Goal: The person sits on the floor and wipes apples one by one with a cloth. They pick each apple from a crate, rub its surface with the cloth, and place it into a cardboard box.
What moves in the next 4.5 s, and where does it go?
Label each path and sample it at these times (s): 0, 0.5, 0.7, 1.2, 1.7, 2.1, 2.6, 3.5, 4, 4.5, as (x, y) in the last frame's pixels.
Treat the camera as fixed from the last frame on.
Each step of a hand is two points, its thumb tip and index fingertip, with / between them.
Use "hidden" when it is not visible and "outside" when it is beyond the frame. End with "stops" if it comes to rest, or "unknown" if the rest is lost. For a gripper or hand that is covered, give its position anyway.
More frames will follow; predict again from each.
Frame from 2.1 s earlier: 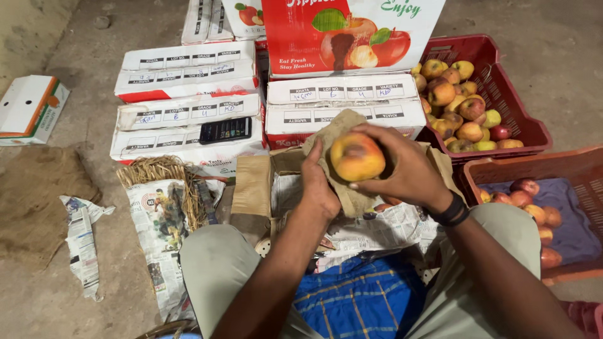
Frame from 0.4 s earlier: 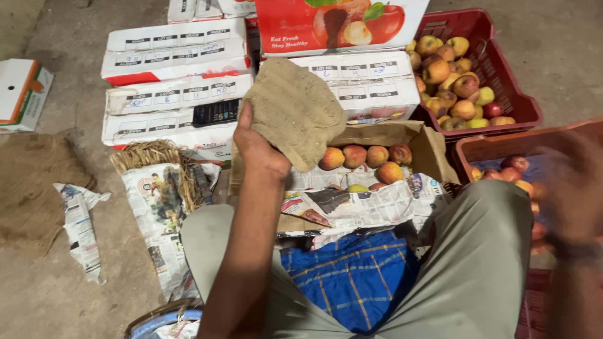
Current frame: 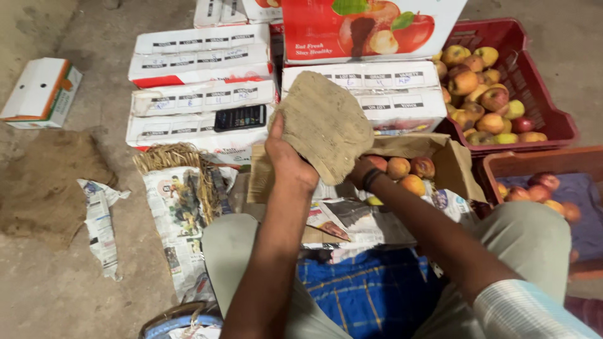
beige burlap cloth: (325, 125) (332, 138) (335, 142) (342, 156) (343, 157) (348, 154) (374, 173) (367, 178) (362, 172) (376, 190)
red-yellow apple: (379, 155) (406, 129) (418, 118) (370, 140) (372, 141) (373, 138) (385, 154) (384, 144) (385, 145) (389, 167)
left hand: (279, 115)/(302, 103) (304, 114)/(320, 109) (310, 119)/(329, 117) (326, 128)/(351, 123) (325, 132)/(347, 123) (321, 131)/(344, 122) (355, 130)/(376, 136) (352, 133)/(377, 135) (342, 130)/(367, 136) (354, 135)/(379, 143)
right hand: (345, 176)/(336, 166) (367, 167)/(373, 145) (430, 127)/(420, 101) (368, 157)/(372, 118) (371, 165)/(385, 118) (378, 158)/(387, 115) (391, 146)/(396, 145) (375, 176)/(404, 123) (377, 174)/(400, 117) (391, 166)/(398, 125)

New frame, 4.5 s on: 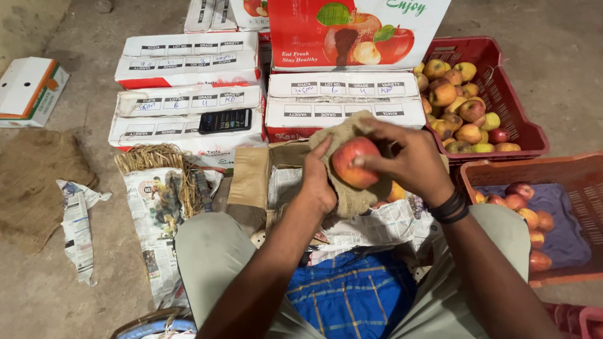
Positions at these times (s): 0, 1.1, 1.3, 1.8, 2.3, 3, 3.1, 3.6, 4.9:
beige burlap cloth: (351, 188) (340, 175) (339, 179) (350, 178) (351, 173) (351, 182) (347, 182) (344, 182) (349, 186)
red-yellow apple: (356, 163) (348, 147) (353, 159) (361, 154) (364, 144) (355, 155) (358, 161) (349, 160) (350, 156)
left hand: (329, 135)/(353, 143) (314, 135)/(331, 142) (318, 134)/(339, 133) (325, 137)/(346, 140) (327, 132)/(347, 140) (327, 137)/(351, 143) (325, 137)/(350, 142) (317, 141)/(342, 145) (322, 140)/(343, 144)
right hand: (358, 161)/(365, 123) (348, 176)/(356, 124) (351, 181)/(354, 133) (364, 180)/(366, 125) (359, 170)/(368, 115) (351, 183)/(356, 127) (354, 186)/(357, 130) (359, 184)/(359, 129) (353, 186)/(360, 127)

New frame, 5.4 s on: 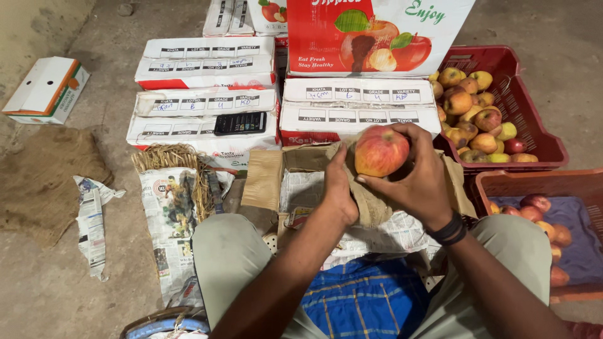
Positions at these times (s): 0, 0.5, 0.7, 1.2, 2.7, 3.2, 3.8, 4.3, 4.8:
beige burlap cloth: (367, 193) (361, 171) (350, 147) (356, 179) (356, 173) (356, 169) (362, 179) (360, 180) (369, 186)
red-yellow apple: (382, 152) (381, 146) (372, 172) (370, 152) (371, 142) (373, 158) (372, 146) (378, 158) (376, 152)
left hand: (341, 144)/(369, 148) (338, 134)/(361, 136) (330, 132)/(356, 135) (337, 133)/(364, 133) (338, 125)/(359, 133) (337, 132)/(362, 136) (341, 133)/(367, 144) (344, 134)/(364, 144) (346, 140)/(371, 142)
right hand: (360, 181)/(395, 128) (364, 175)/(389, 117) (370, 201)/(372, 135) (363, 180)/(377, 123) (367, 169)/(377, 118) (370, 182)/(369, 130) (376, 174)/(385, 120) (368, 186)/(378, 121) (375, 178)/(376, 123)

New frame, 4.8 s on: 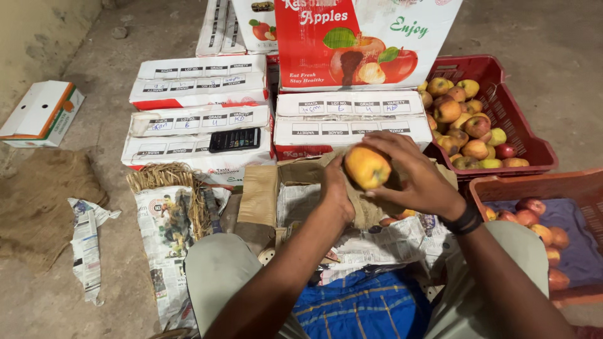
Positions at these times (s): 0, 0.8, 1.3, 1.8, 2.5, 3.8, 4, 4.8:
beige burlap cloth: (364, 198) (365, 197) (361, 193) (358, 189) (353, 154) (331, 137) (325, 140) (334, 173)
red-yellow apple: (367, 167) (373, 168) (372, 169) (376, 156) (504, 117) hidden hidden hidden
left hand: (339, 154)/(363, 154) (342, 151)/(361, 160) (341, 148)/(364, 152) (339, 147)/(366, 151) (320, 126)/(347, 127) (298, 110)/(322, 111) (295, 114)/(322, 112) (306, 136)/(331, 134)
right hand: (367, 192)/(366, 139) (370, 193)/(371, 144) (361, 196)/(370, 140) (366, 183)/(378, 131) (488, 137)/(520, 111) (356, 195)/(359, 193) (361, 187)/(358, 171) (343, 176)/(350, 127)

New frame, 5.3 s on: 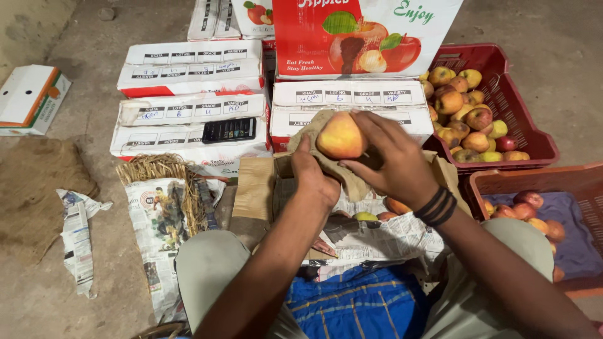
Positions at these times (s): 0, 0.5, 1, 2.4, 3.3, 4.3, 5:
red-orange apple: (341, 137) (350, 137) (356, 144) (353, 149) (360, 156) (360, 137) (354, 143)
left hand: (303, 131)/(328, 123) (302, 122)/(327, 114) (313, 128)/(340, 121) (320, 135)/(350, 134) (317, 132)/(344, 132) (309, 128)/(335, 123) (317, 126)/(347, 130)
right hand: (347, 157)/(361, 113) (361, 149)/(369, 109) (359, 152)/(364, 111) (348, 163)/(356, 118) (365, 149)/(350, 131) (347, 154)/(363, 107) (355, 175)/(344, 126)

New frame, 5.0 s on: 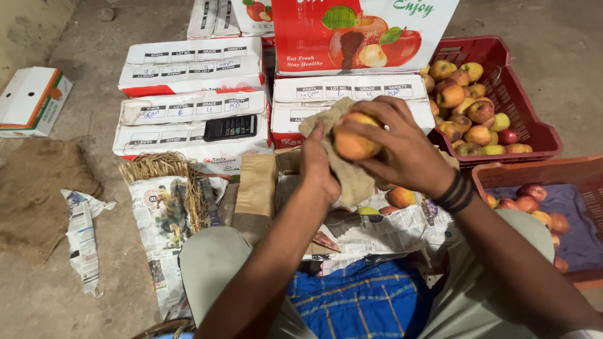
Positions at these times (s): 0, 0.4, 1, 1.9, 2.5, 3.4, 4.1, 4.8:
beige burlap cloth: (345, 165) (351, 167) (360, 166) (358, 175) (359, 179) (352, 173) (342, 158) (357, 170)
red-orange apple: (356, 137) (355, 134) (363, 115) (369, 149) (361, 143) (359, 145) (362, 149) (362, 141)
left hand: (319, 121)/(349, 125) (320, 122)/(345, 127) (328, 124)/(358, 122) (332, 126)/(366, 133) (332, 131)/(362, 134) (330, 124)/(363, 131) (325, 124)/(356, 126) (328, 125)/(357, 126)
right hand: (357, 169)/(346, 119) (363, 160)/(360, 110) (362, 156)/(362, 99) (373, 171)/(362, 117) (362, 164)/(365, 113) (367, 170)/(361, 111) (351, 175)/(357, 117) (368, 171)/(361, 115)

